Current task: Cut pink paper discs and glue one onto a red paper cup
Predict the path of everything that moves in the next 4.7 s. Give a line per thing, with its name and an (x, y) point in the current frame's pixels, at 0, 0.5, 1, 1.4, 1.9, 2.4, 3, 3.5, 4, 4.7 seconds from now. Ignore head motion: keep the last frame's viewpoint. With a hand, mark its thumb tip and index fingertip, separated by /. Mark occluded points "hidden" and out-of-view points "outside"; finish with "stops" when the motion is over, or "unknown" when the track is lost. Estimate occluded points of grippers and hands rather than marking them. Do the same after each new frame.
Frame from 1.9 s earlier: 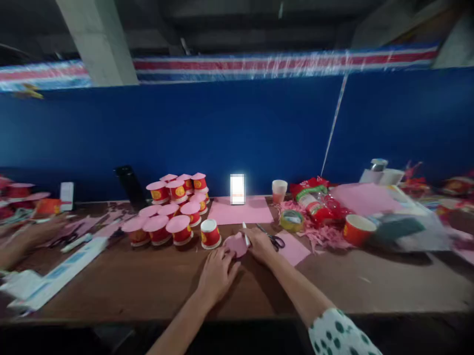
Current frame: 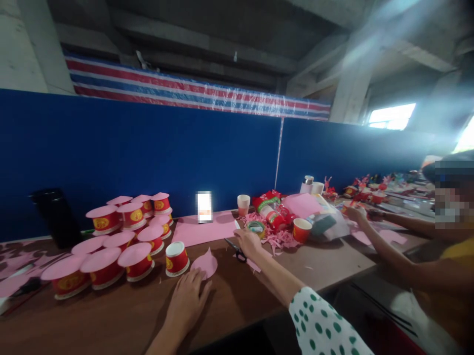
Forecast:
thin white pen: (238, 227) (208, 267) (207, 268) (207, 267) (208, 263) (207, 266) (203, 271) (202, 272) (203, 273) (206, 276)
left hand: (209, 283)/(206, 271) (203, 277)/(207, 273) (202, 279)/(207, 272) (201, 277)/(204, 271) (192, 273)/(190, 262) (184, 270)/(187, 265) (182, 270)/(188, 267) (186, 271)/(191, 267) (192, 273)/(196, 269) (199, 275)/(203, 274)
right hand: (239, 236)/(234, 234) (212, 279)/(209, 252) (213, 277)/(212, 250) (211, 278)/(209, 258) (216, 269)/(210, 262) (216, 269)/(211, 265) (212, 273)/(206, 270) (212, 274)/(206, 271) (212, 274)/(207, 271) (212, 275)/(210, 277)

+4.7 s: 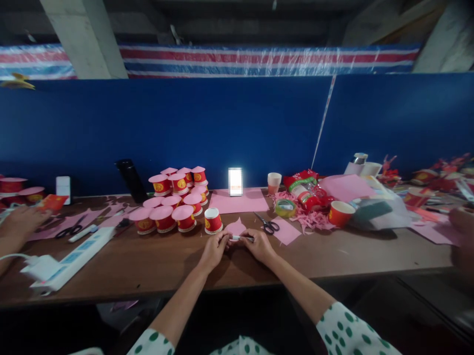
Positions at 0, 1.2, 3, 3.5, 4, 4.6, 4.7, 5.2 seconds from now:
thin white pen: (237, 238) (271, 208) (271, 214) stops
white and blue glue stick: hidden hidden (243, 224) (238, 235) (245, 245) (257, 286) (259, 301) (276, 325)
translucent glue stick cap: hidden hidden (236, 229) (233, 242) (234, 251) (245, 287) (248, 302) (232, 318)
left hand: (231, 235)/(234, 236) (230, 238)/(230, 227) (235, 242)/(231, 228) (238, 244)/(238, 236) (239, 256)/(239, 242) (247, 298)/(252, 271) (249, 313)/(254, 284) (242, 325)/(235, 312)
right hand: (242, 238)/(240, 239) (276, 210)/(274, 209) (249, 222)/(250, 215) (241, 234)/(239, 227) (255, 239)/(251, 237) (258, 292)/(252, 286) (259, 310)/(254, 302) (281, 331)/(284, 333)

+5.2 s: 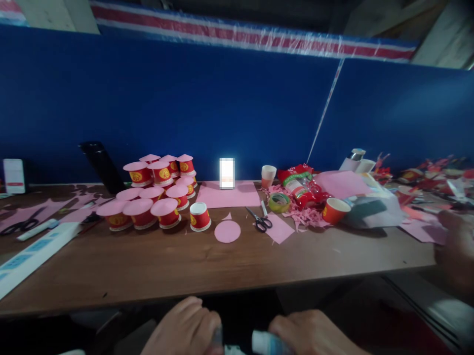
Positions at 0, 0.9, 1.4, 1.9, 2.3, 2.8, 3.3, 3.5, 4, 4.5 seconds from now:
white and blue glue stick: (268, 343) (280, 308) (281, 307) (289, 231) (285, 219) (287, 217) (254, 228) (243, 224) (235, 222) (229, 227)
translucent glue stick cap: (217, 337) (250, 303) (253, 305) hidden hidden hidden hidden hidden hidden hidden
left hand: (228, 347)/(221, 329) (253, 312)/(254, 296) (257, 309)/(255, 297) (243, 306)/(240, 288) (233, 301)/(234, 292) (231, 298)/(234, 289) (215, 249)/(220, 245) (215, 238)/(222, 235) stops
right hand: (274, 351)/(277, 352) (256, 327)/(264, 312) (253, 322)/(260, 306) (282, 233)/(282, 228) (286, 223)/(285, 218) (283, 220)/(286, 212) (257, 230)/(255, 224) (241, 227)/(240, 223) (232, 226)/(233, 226) (228, 232)/(227, 225)

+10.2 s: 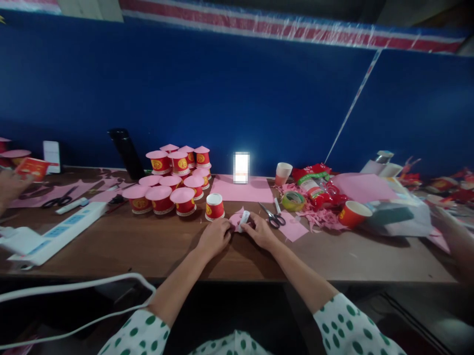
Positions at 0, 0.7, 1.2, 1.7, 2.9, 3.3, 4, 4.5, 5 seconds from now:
pink paper disc: (238, 222) (238, 223) (241, 224) (240, 224) (238, 225) (239, 226) (240, 226) (244, 221) (248, 215)
white and blue glue stick: (244, 219) (242, 220) (267, 207) (300, 202) (304, 219) stops
left hand: (229, 232)/(235, 229) (229, 232)/(235, 229) (231, 230)/(236, 229) (231, 229)/(234, 226) (229, 231)/(233, 220) (227, 227)/(232, 216) (228, 228)/(233, 217) (229, 225)/(232, 215) (246, 214)/(245, 215)
right hand: (242, 225)/(238, 217) (242, 227)/(239, 220) (265, 207)/(265, 205) (301, 205)/(300, 202) (299, 216)/(300, 211) (244, 224)/(245, 219) (247, 221)/(248, 218) (251, 215)/(251, 213) (255, 209)/(255, 207)

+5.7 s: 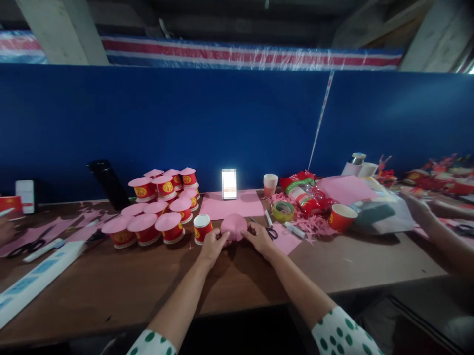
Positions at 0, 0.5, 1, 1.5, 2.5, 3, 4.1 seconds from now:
right hand: (241, 231)/(242, 231) (242, 230)/(242, 230) (241, 231)/(242, 229) (240, 232)/(242, 230) (239, 233)/(242, 232) (237, 236)/(239, 230) (238, 240)/(238, 231)

